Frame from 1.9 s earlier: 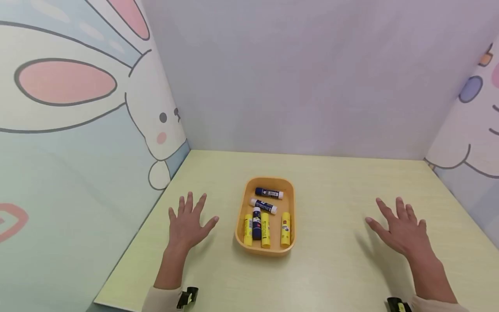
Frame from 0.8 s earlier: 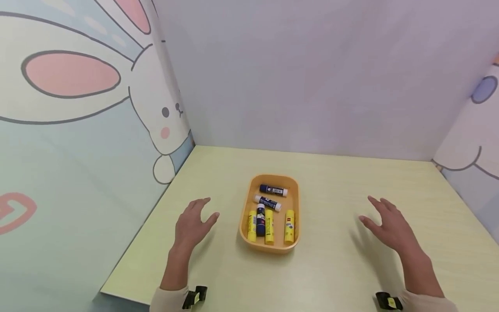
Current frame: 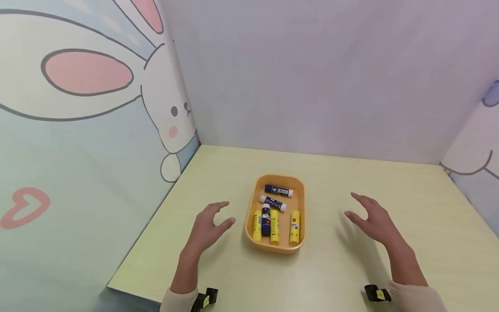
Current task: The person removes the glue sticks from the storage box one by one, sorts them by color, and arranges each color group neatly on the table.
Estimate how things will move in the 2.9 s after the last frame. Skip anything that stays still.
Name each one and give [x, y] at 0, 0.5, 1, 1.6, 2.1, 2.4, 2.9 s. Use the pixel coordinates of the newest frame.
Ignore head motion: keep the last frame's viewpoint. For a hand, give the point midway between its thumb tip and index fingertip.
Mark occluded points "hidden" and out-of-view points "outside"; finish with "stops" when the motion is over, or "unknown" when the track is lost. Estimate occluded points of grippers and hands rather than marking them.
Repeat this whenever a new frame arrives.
left hand: [230, 214] [239, 219] [245, 224] [252, 225] stops
right hand: [353, 206] [340, 201] [327, 198] [313, 195] [304, 192] [301, 189] [292, 191]

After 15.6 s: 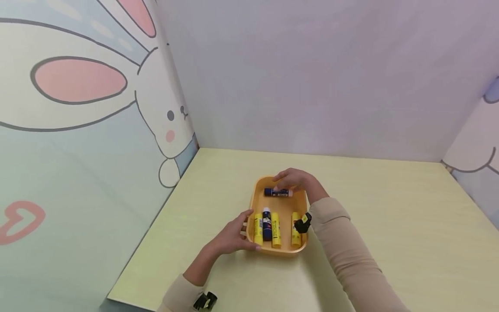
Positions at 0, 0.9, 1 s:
right hand: [274, 185] [272, 195] [273, 196]

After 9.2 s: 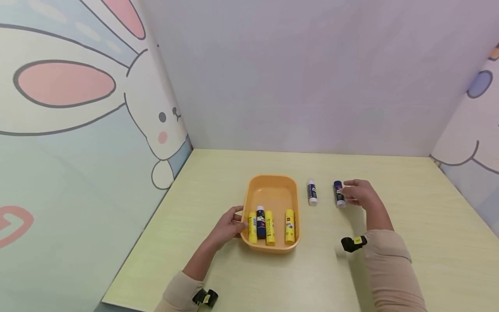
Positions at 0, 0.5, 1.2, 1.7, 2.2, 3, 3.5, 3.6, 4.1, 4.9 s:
yellow glue stick: [289, 226] [289, 226] [289, 226] [289, 226] [289, 226] [289, 226] [289, 226] [289, 226] [287, 227] [281, 218]
right hand: [346, 187] [339, 182] [324, 187] [316, 190] [305, 193] [285, 198] [272, 202] [271, 202] [267, 195] [265, 189]

